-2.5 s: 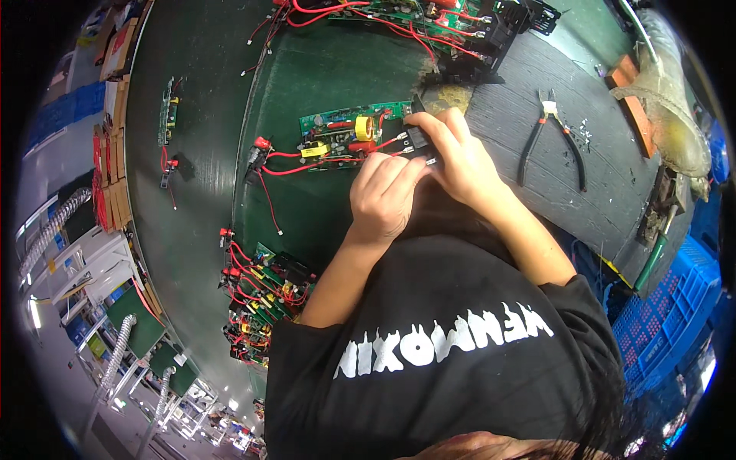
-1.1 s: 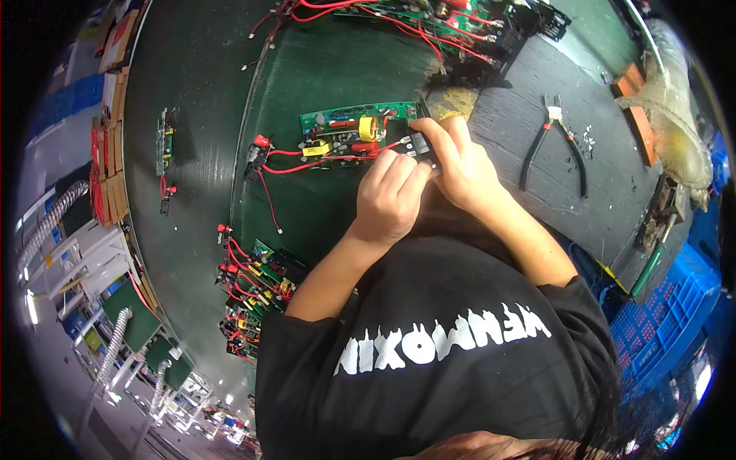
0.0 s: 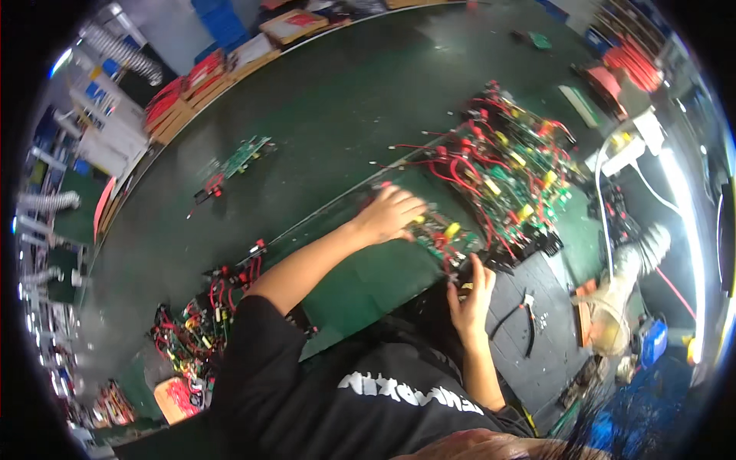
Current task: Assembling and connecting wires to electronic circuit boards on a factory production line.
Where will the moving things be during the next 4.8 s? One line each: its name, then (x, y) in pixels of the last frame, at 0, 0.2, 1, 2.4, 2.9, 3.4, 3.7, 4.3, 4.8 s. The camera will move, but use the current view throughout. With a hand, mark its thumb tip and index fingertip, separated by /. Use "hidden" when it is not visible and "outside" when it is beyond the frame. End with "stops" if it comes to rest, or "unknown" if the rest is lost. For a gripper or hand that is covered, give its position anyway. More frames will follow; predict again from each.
green circuit board with red wires and attached black panel: (437, 236) (455, 225) stops
green circuit board with red wires: (245, 155) (245, 155) (247, 162) (372, 258) (383, 278) (388, 262) (378, 265) (391, 263) (388, 264)
black plastic socket panel: hidden hidden hidden hidden hidden hidden hidden (637, 263) (518, 303)
left hand: (411, 244)/(427, 208) (431, 234)/(449, 201) (240, 192)/(230, 160) (346, 264)/(348, 262) (361, 290)/(368, 280) (374, 277)/(380, 268) (361, 297)/(369, 286) (393, 282)/(396, 275) (365, 280)/(362, 274)
right hand: (456, 284)/(475, 256) (461, 287)/(484, 257) (486, 306)/(487, 290) (386, 280)/(379, 264) (407, 305)/(399, 285) (634, 237)/(633, 233) (627, 221)/(627, 214) (633, 287)/(627, 262) (526, 330)/(506, 277)

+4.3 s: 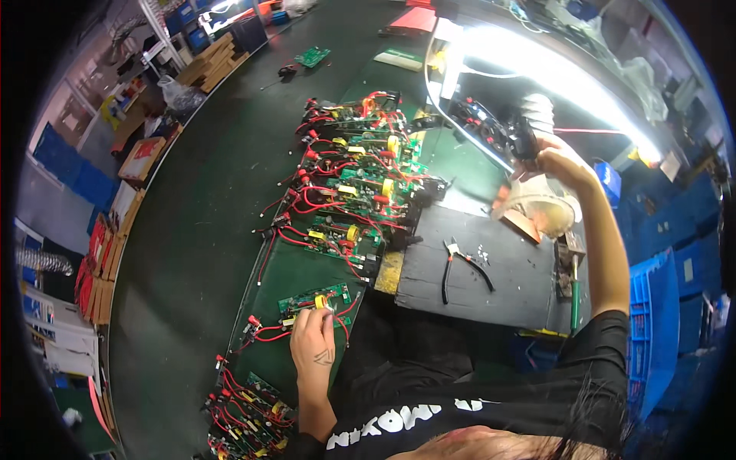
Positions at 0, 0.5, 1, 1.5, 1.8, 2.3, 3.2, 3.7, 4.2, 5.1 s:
black plastic socket panel: (523, 140) (426, 264) (430, 278) (441, 285) (441, 284) (446, 298) (420, 299) (395, 299) (431, 283) (457, 270)
left hand: (329, 320)/(326, 314) (307, 334)/(301, 332) (318, 335)/(315, 334) (326, 332)/(321, 331) (314, 338)/(311, 341) (351, 309)/(345, 299) (349, 330)/(348, 324) (361, 310)/(357, 299) (364, 309)/(361, 303) (368, 311)/(362, 306)
right hand: (536, 162)/(514, 148) (445, 282)/(405, 251) (442, 296)/(414, 268) (450, 299)/(426, 278) (448, 299)/(429, 274) (453, 319)/(439, 287) (427, 313)/(413, 286) (407, 316)/(387, 284) (416, 289)/(423, 264) (464, 282)/(460, 260)

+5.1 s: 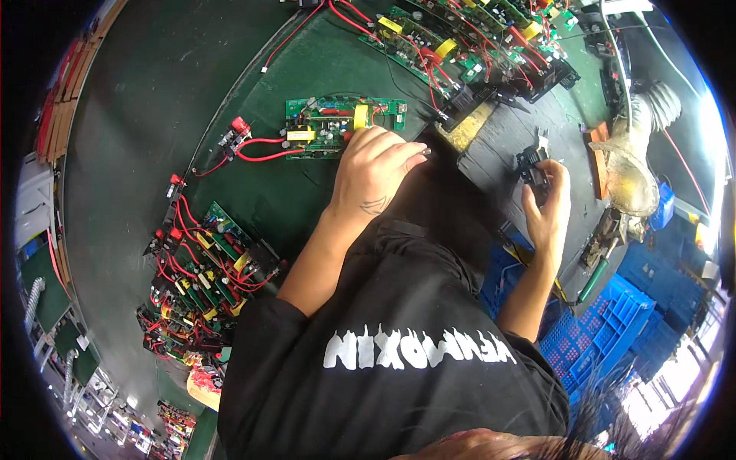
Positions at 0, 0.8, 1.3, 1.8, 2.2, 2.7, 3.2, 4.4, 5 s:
black plastic socket panel: (534, 169) (513, 189) (441, 159) (439, 158) (442, 158) (437, 160) (443, 160) (429, 162) (439, 163)
left hand: (419, 160)/(418, 150) (412, 159)/(411, 149) (412, 167)/(412, 157) (412, 165)/(412, 156) (412, 165)/(411, 156) (413, 171)/(413, 160) (373, 188)/(368, 180) (393, 186)/(399, 173) (363, 201)/(363, 183)
right hand: (533, 187)/(545, 162) (502, 198)/(514, 137) (435, 169)/(433, 124) (435, 168)/(435, 124) (434, 167)/(435, 123) (430, 168)/(428, 128) (438, 162)/(438, 122) (424, 168)/(423, 128) (431, 166)/(434, 126)

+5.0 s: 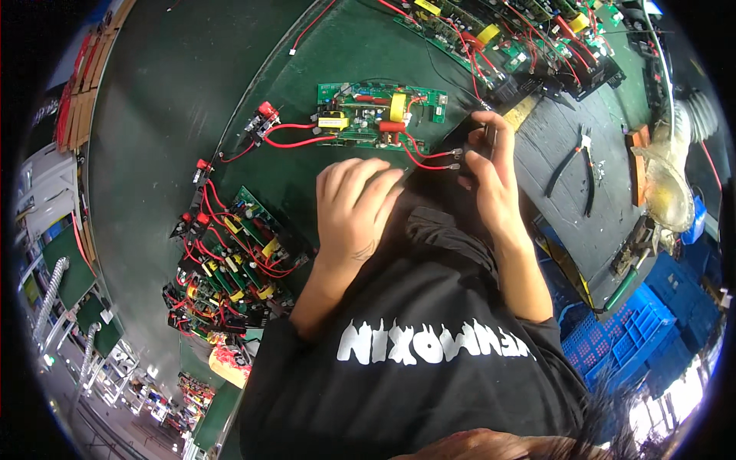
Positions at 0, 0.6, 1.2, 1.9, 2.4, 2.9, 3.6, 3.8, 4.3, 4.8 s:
black plastic socket panel: (477, 155) (459, 163) (451, 157) (448, 157) (444, 156) (446, 158) (440, 158) (440, 157) (435, 161) (453, 161)
left hand: (397, 191)/(397, 173) (418, 194)/(421, 184) (408, 186)/(413, 169) (390, 181)/(397, 171) (366, 177)/(378, 168) (417, 191)/(410, 178) (420, 193)/(421, 181) (418, 192)/(422, 180) (425, 197)/(425, 190) (443, 227)/(445, 201)
right hand: (468, 158)/(473, 115) (456, 153)/(460, 116) (449, 152)/(447, 116) (446, 148)/(443, 112) (442, 148)/(438, 113) (445, 148)/(440, 114) (435, 156)/(430, 114) (434, 156)/(428, 115) (430, 163)/(423, 121) (457, 162)/(452, 122)

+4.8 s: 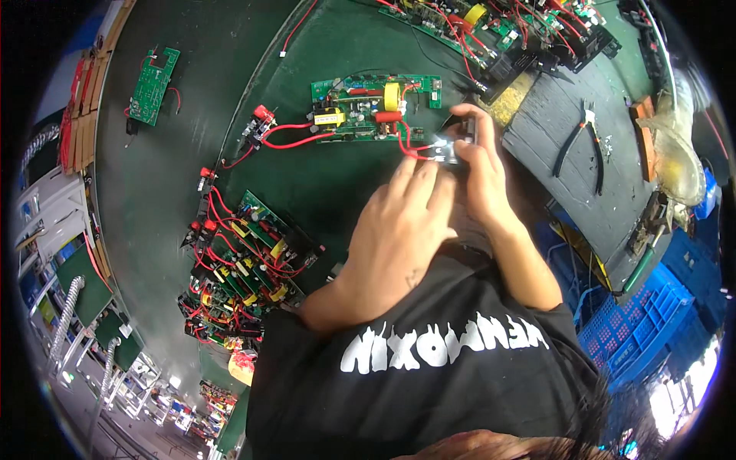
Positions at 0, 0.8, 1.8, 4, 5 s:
black plastic socket panel: (459, 146) (471, 149) (464, 146) (454, 153) (463, 181)
left hand: (453, 214)/(452, 187) (412, 179)/(412, 165) (434, 184)/(437, 170) (444, 183)/(443, 174) (367, 152)/(375, 59)
right hand: (462, 147)/(455, 106) (459, 133)/(453, 97) (452, 137)/(443, 100) (451, 144)/(438, 107) (459, 164)/(459, 123)

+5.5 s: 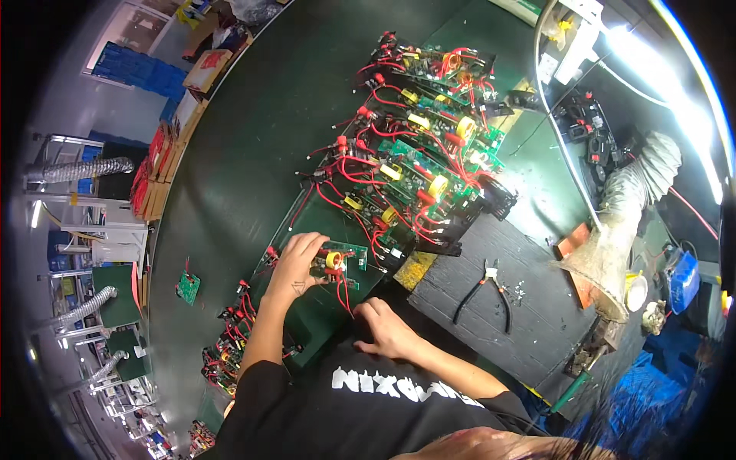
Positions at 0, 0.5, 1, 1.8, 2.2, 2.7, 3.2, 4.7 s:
green circuit board with red wires: (331, 263) (364, 247) (355, 244) stops
black plastic socket panel: (361, 325) (392, 296) (376, 302) stops
green circuit board with red wires: (189, 287) (189, 287) (189, 287) (190, 302) (186, 302) (215, 308) (259, 278) (328, 283)
left hand: (326, 283)/(330, 241) (345, 257)/(372, 222) (239, 253)/(233, 234) (194, 291)/(182, 285) (189, 298)/(175, 291) (210, 334)/(228, 269) (226, 276)/(289, 239) (329, 285)/(337, 268)
right hand: (360, 339)/(358, 310) (423, 271)/(421, 270) (468, 253)/(473, 246) (487, 233)/(482, 230) (485, 246)/(483, 243) (387, 306)/(390, 284) (328, 339)/(328, 303) (376, 321)/(377, 310)

